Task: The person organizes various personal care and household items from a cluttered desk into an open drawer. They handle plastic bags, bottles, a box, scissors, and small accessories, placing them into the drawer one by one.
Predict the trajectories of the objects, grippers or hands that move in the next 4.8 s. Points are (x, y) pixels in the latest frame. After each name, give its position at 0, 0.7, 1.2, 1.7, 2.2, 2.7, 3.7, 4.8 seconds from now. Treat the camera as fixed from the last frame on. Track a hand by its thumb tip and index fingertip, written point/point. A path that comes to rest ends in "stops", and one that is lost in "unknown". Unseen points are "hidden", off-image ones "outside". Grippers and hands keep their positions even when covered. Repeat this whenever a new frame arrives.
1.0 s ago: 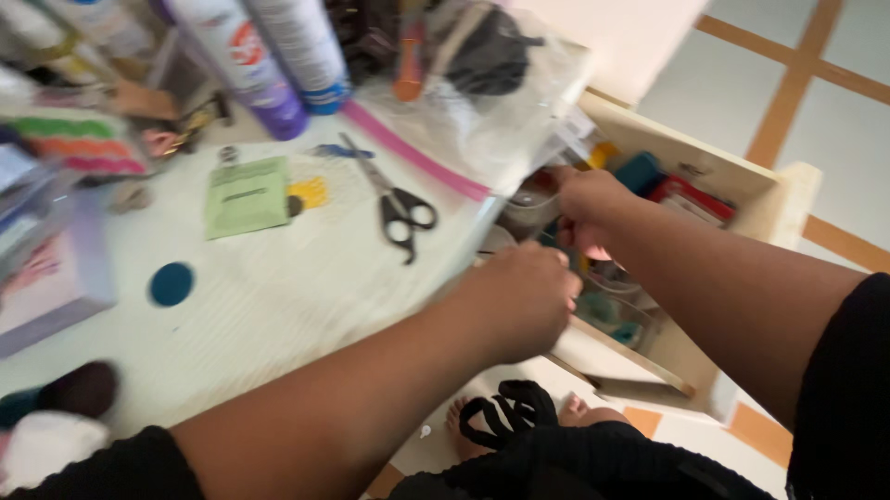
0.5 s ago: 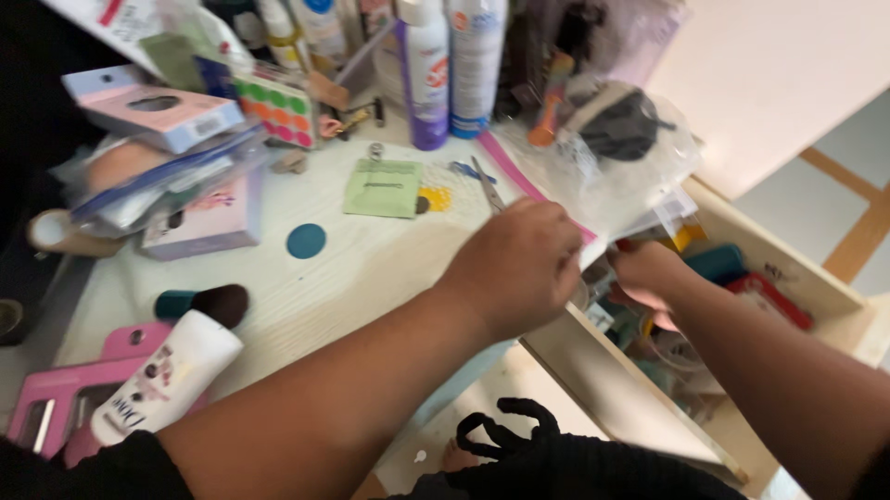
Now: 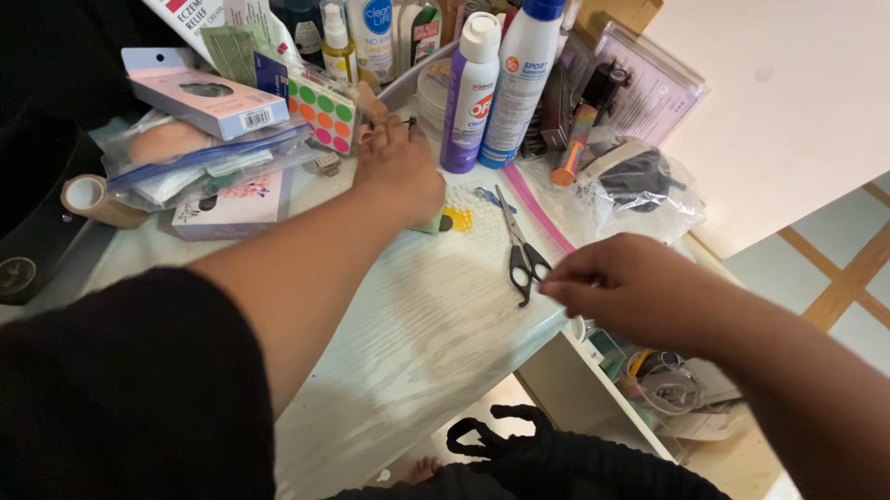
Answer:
gold star safety pin with hair clips: (386, 150) (398, 193) (416, 160) (443, 159) (452, 225) (532, 224) (498, 256) (677, 300)
green cucumber sachet: (430, 222) (386, 255) stops
left hand: (428, 172)/(408, 123) (370, 176)/(382, 168) (406, 180)/(394, 181) (435, 182)/(438, 174) (448, 247)/(444, 232) (411, 222)/(391, 214) (484, 232)/(491, 215) (438, 137)/(436, 133)
right hand: (549, 294)/(555, 297) (483, 294)/(483, 287) (482, 208)/(471, 215) (497, 119)/(483, 127) (474, 199)/(476, 221) (543, 198)/(521, 199) (501, 206)/(471, 213) (680, 272)/(644, 257)

